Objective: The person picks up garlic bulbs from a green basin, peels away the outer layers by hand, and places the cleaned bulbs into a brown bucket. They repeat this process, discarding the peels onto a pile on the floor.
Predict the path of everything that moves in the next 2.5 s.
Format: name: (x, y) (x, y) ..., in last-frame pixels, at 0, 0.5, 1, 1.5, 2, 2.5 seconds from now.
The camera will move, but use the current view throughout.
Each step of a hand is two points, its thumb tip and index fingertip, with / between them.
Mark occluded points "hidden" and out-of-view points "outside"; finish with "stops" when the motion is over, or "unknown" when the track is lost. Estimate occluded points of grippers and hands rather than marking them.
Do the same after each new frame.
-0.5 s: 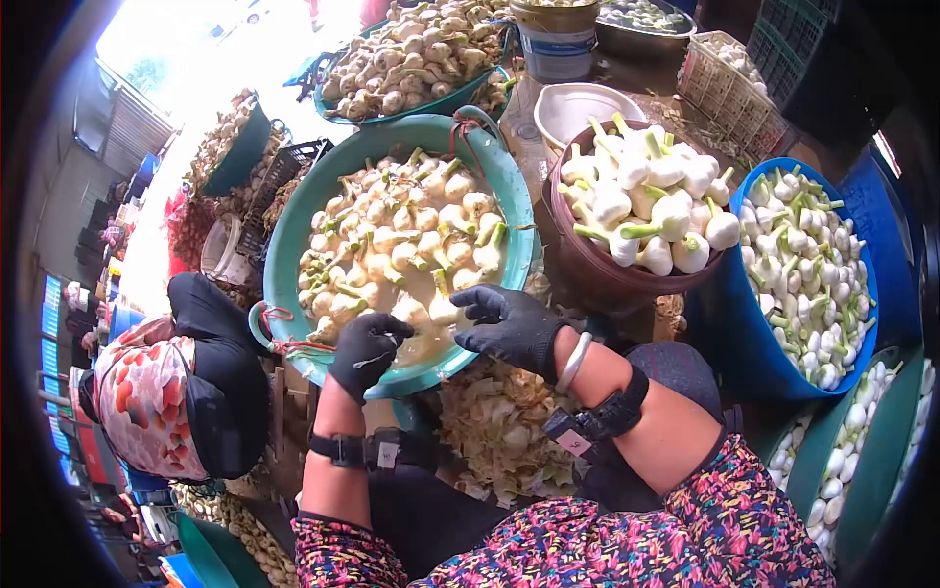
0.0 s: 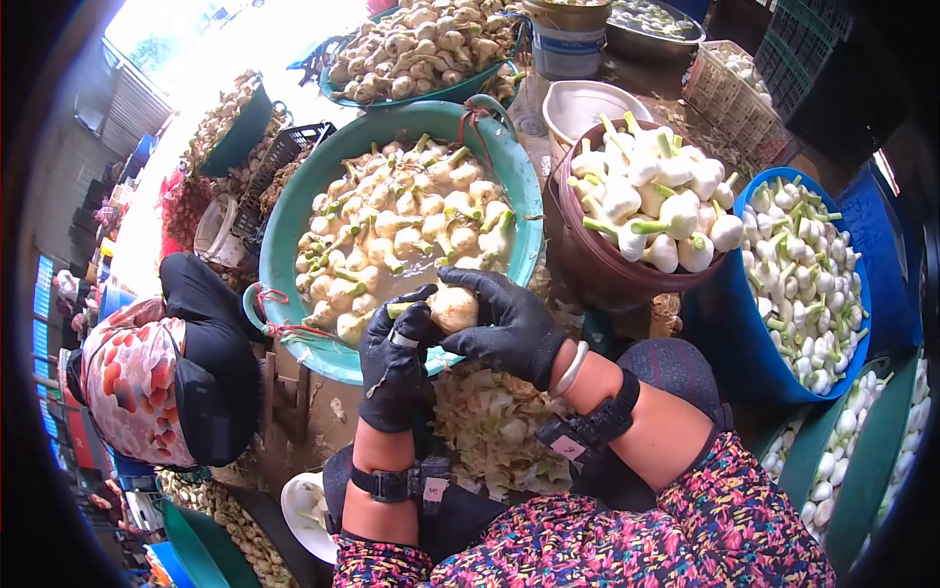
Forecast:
garlic bulb with green stem: (451, 307) (476, 314) (464, 310) (474, 342) (458, 349) (433, 324)
left hand: (414, 311)/(423, 291) (436, 333)/(444, 319) (435, 328)/(440, 300) (435, 337)/(439, 310) (420, 338)/(428, 327) (390, 322)/(395, 307)
right hand: (451, 337)/(445, 272) (490, 277)/(461, 284) (469, 318)/(461, 279) (477, 293)/(444, 321) (466, 316)/(465, 313) (477, 363)/(472, 331)

